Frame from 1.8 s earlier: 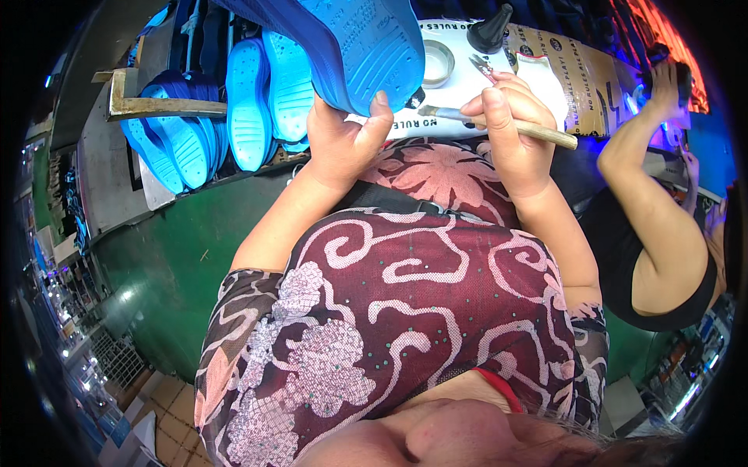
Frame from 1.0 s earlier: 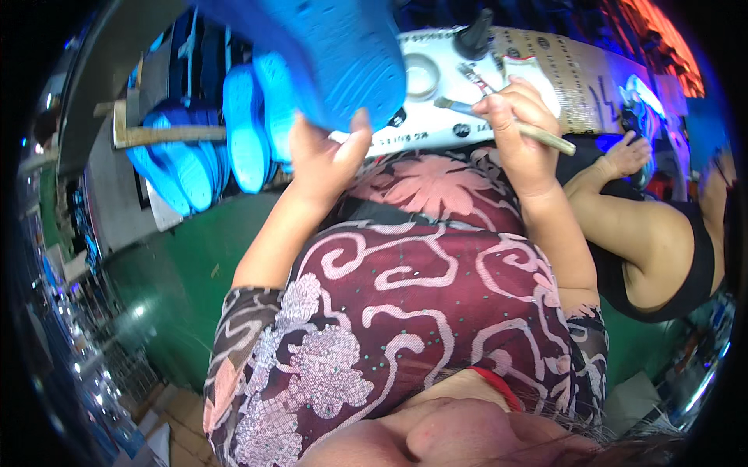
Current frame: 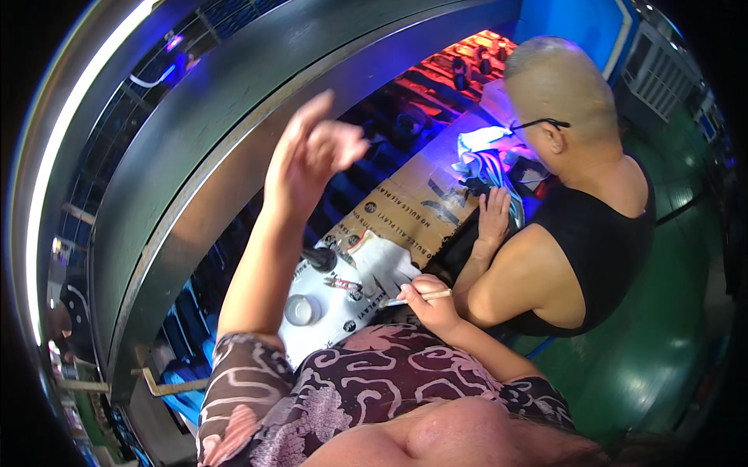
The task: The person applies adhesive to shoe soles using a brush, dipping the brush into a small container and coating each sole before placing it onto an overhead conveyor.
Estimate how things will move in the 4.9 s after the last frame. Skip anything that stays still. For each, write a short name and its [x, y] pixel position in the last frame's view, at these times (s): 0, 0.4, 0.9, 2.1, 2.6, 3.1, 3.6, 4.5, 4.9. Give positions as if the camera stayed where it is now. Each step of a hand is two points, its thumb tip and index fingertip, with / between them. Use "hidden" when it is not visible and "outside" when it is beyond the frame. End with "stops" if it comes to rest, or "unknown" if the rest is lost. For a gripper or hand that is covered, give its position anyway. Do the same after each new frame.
wooden-handled glue brush: [421, 298] [371, 303] [341, 317] [314, 359] [315, 362] [312, 361] [301, 357] [372, 322] [426, 316]
stack of blue shoe soles: [257, 346] [257, 346] [253, 337] [220, 304] [225, 306] [224, 311] [213, 340] [186, 314] [378, 119]
left hand: [292, 123]/[330, 104] [237, 380]/[222, 367] [237, 376]/[218, 364] [264, 359]/[246, 343] [260, 359]/[242, 344] [254, 360]/[237, 345] [256, 362]/[241, 354] [228, 366]/[210, 341] [316, 172]/[342, 149]
right hand: [407, 285]/[407, 295] [364, 287]/[365, 304] [328, 298]/[332, 314] [292, 354]/[303, 354] [295, 360]/[305, 356] [293, 361]/[304, 359] [287, 358]/[295, 358] [342, 314]/[345, 319] [401, 305]/[401, 313]

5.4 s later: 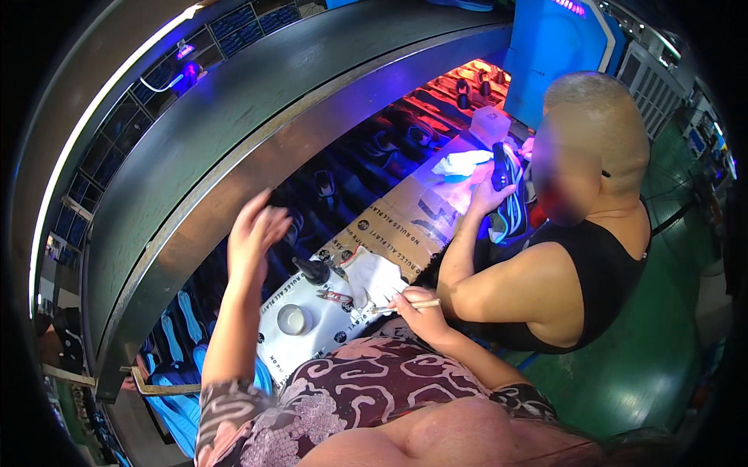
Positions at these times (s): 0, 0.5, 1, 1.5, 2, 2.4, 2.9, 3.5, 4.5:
wooden-handled glue brush: [409, 306] [331, 313] [334, 319] [310, 335] [317, 338] [317, 340] [314, 350] [316, 340] [393, 317]
stack of blue shoe soles: hidden [228, 378] [232, 375] [216, 344] [228, 333] [234, 334] [228, 346] [226, 345] [397, 29]
left hand: [265, 215]/[263, 197] [233, 409]/[214, 401] [240, 400]/[238, 399] [263, 365]/[254, 356] [276, 362]/[270, 354] [278, 362]/[270, 355] [278, 361]/[264, 352] [275, 361]/[263, 353] [321, 48]/[333, 54]
right hand: [395, 298]/[393, 306] [316, 306]/[321, 316] [321, 308]/[327, 320] [295, 327]/[304, 337] [299, 339]/[310, 340] [299, 344]/[310, 342] [298, 351]/[308, 350] [301, 340]/[309, 342] [376, 307]/[383, 316]

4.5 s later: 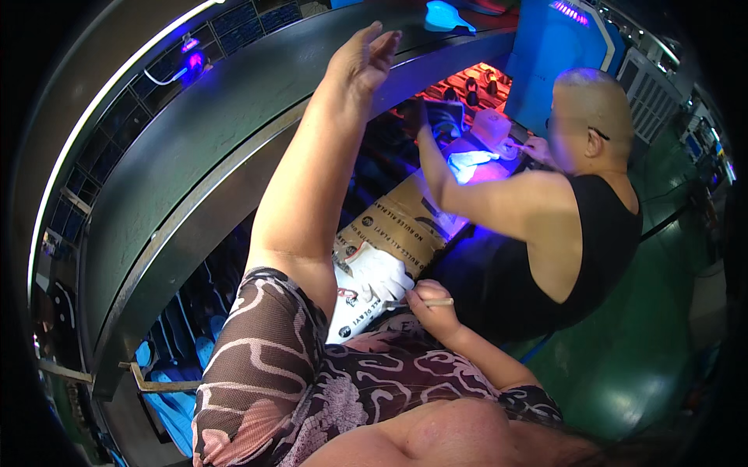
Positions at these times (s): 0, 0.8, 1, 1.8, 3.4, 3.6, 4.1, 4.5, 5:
wooden-handled glue brush: [423, 304] [355, 307] [322, 305] [313, 301] [320, 340] [317, 346] [337, 334] [385, 313] [391, 317]
stack of blue shoe soles: [249, 361] [249, 361] [222, 360] [198, 359] [210, 342] [214, 351] [242, 353] [234, 315] hidden
left hand: [371, 26]/[380, 34] [247, 386]/[232, 375] [244, 389]/[234, 382] [261, 380]/[247, 364] [279, 355]/[256, 339] [278, 354]/[259, 340] [274, 345]/[264, 336] [256, 371]/[261, 310] [328, 61]/[338, 59]
right hand: [406, 293]/[412, 302] [340, 302]/[342, 312] [307, 301]/[313, 306] [299, 297]/[305, 302] [300, 344]/[312, 340] [297, 347]/[309, 345] [308, 333]/[318, 334] [365, 305]/[367, 315] [373, 307]/[377, 316]

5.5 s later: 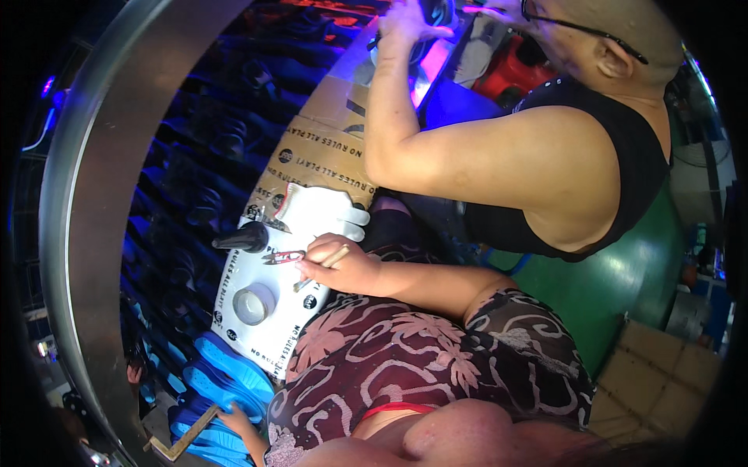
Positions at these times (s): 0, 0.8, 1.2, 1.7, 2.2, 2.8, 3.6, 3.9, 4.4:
wooden-handled glue brush: [321, 267] [327, 276] [329, 284] [325, 283] [315, 308] [300, 323] [296, 327] [296, 327] [337, 278]
stack of blue shoe soles: [216, 391] [197, 406] [197, 397] [199, 399] [193, 330] [203, 331] [193, 351] [197, 365] [144, 371]
left hand: [226, 394]/[213, 397] [224, 424]/[227, 414] [231, 410]/[226, 401] [239, 402]/[225, 396] [254, 348]/[233, 341] [259, 351]/[234, 341] [258, 352]/[234, 348] [261, 357]/[242, 353] [223, 367]/[202, 355]
right hand: [309, 265]/[321, 273] [304, 278]/[313, 289] [304, 285]/[313, 296] [301, 284]/[309, 296] [289, 306]/[301, 311] [277, 329]/[289, 324] [274, 333]/[287, 329] [275, 333]/[289, 331] [308, 281]/[319, 290]

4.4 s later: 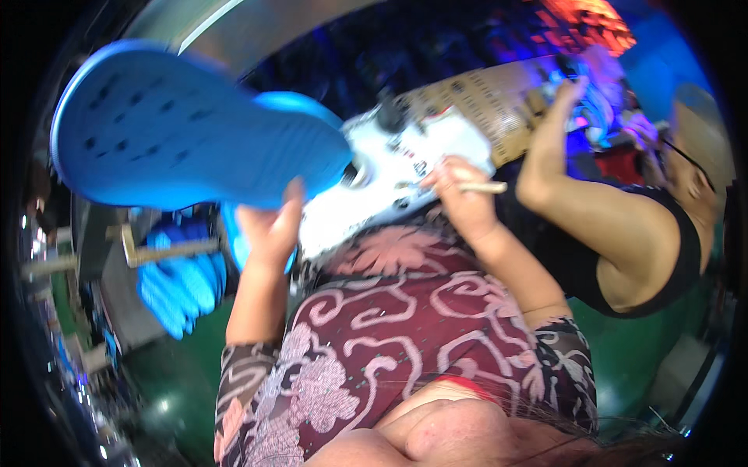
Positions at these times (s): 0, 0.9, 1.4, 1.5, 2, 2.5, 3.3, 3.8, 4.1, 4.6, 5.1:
wooden-handled glue brush: [456, 187] [451, 200] [397, 198] [416, 196] [408, 191] [370, 185] [343, 225] [344, 228] [339, 228] [349, 220] [435, 199]
stack of blue shoe soles: [267, 215] [267, 215] [267, 215] [267, 215] [245, 239] [187, 227] [209, 203] [203, 209] [197, 216] [204, 241] [168, 204]
left hand: [292, 186]/[281, 161] [392, 16]/[395, 2] [249, 240]/[240, 225] [250, 238]/[243, 224] [261, 250]/[252, 244] [264, 233]/[251, 215] [287, 228]/[272, 211] [289, 229]/[274, 216] [288, 227]/[275, 213] [289, 222]/[280, 205] [243, 257]/[266, 174]
right hand: [435, 171]/[429, 187] [438, 184]/[432, 195] [382, 186]/[376, 200] [391, 184]/[385, 200] [397, 172]/[392, 191] [352, 166]/[350, 187] [320, 223]/[333, 223] [324, 225]/[333, 226] [316, 222]/[329, 223] [325, 213]/[335, 218] [417, 182]/[410, 195]

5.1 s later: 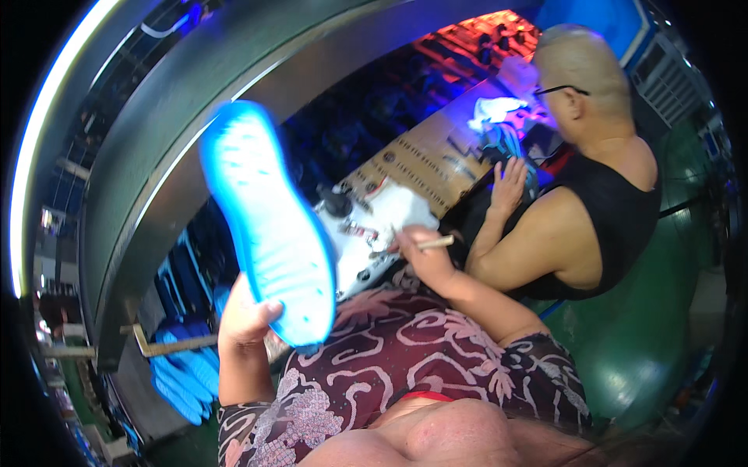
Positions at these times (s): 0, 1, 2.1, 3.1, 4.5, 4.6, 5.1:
wooden-handled glue brush: [418, 245] [386, 268] [348, 258] [312, 307] [313, 292] [306, 297] [313, 301]
stack of blue shoe soles: hidden [229, 331] [211, 320] [221, 286] [207, 297] stops
left hand: [281, 302]/[285, 243] [225, 345]/[209, 335] [254, 343]/[248, 332] [268, 319]/[258, 307] [264, 315]/[254, 301] [266, 315]/[256, 301] [274, 317]/[259, 304]
right hand: [401, 235]/[398, 248] [375, 257]/[372, 271] [335, 248]/[335, 263] [291, 306]/[303, 304] [289, 287]/[301, 297] [285, 291]/[297, 298] [294, 299]/[304, 298]

